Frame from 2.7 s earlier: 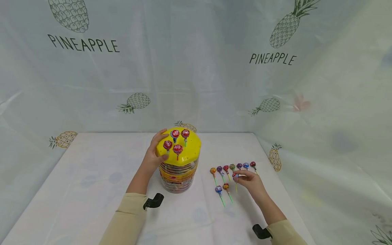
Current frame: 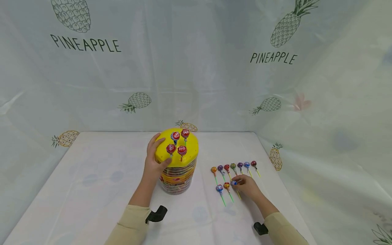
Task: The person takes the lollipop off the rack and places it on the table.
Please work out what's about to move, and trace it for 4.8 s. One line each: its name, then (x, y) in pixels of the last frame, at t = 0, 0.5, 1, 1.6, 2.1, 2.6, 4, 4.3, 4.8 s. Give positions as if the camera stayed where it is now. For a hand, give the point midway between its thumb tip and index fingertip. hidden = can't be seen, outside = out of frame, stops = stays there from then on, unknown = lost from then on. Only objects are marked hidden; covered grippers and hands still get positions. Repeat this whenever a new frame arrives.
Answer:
red lollipop with red stick: (182, 151) (186, 151) (193, 150) (193, 150) (192, 150) (192, 150) (228, 162) (239, 165) (243, 175)
dark red lollipop with green stick: (171, 149) (174, 151) (181, 151) stops
blue lollipop with red logo: (175, 137) (178, 138) (184, 138) stops
left hand: (170, 147) (171, 149) (176, 150) (178, 150) (182, 151) stops
right hand: (235, 186) (236, 183) (231, 163) (210, 155) (197, 151) (193, 151) (230, 163) (241, 166) (247, 176)

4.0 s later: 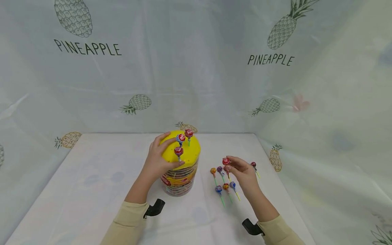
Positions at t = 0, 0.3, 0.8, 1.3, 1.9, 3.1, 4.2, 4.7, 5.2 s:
red lollipop with red stick: (227, 162) (237, 165) (242, 176) (242, 181) stops
right hand: (229, 163) (240, 166) (246, 176) (245, 183) (244, 185) (244, 186) (235, 161) (207, 153) (187, 151)

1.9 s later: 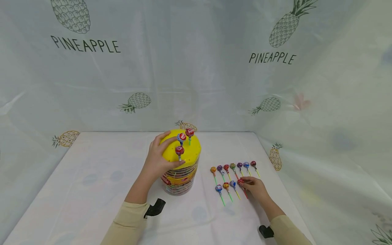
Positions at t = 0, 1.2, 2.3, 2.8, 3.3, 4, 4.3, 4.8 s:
right hand: (244, 184) (244, 185) (236, 161) (208, 153) (188, 151) (184, 148) (184, 148) (181, 151)

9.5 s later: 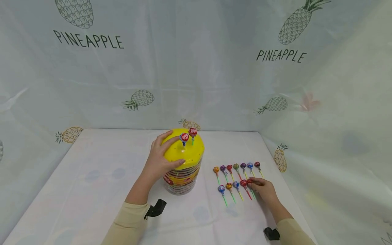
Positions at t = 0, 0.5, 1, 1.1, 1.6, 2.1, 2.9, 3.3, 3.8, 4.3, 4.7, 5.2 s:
pink-red lollipop with green stick: (193, 133) (193, 133) (193, 133) (193, 133) (193, 133) (193, 133) (193, 134) (201, 132) (218, 147) (231, 163) (239, 175) (252, 181)
right hand: (252, 184) (253, 173) (236, 161) (231, 159) (210, 148) (199, 137) (193, 133) (202, 132) (220, 147) (234, 164) (242, 176) (255, 181)

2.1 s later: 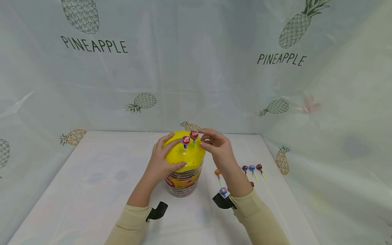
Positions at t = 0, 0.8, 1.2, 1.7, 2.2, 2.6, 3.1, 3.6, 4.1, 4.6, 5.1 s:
pink-red lollipop with green stick: (194, 135) (194, 135) (202, 134) (220, 148) (233, 164) (241, 176) (254, 183) (263, 185) stops
right hand: (201, 138) (195, 135) (204, 134) (221, 148) (235, 165) (243, 178) (257, 183) (264, 185) stops

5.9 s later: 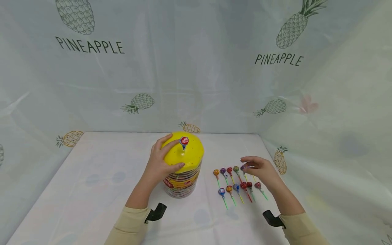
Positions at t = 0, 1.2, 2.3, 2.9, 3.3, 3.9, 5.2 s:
blue lollipop with red logo: (184, 142) (184, 142) (194, 142) (215, 154) (232, 162) (254, 176) (268, 184)
right hand: (245, 166) (190, 147) (196, 143) (218, 155) (236, 164) (256, 176) (270, 186)

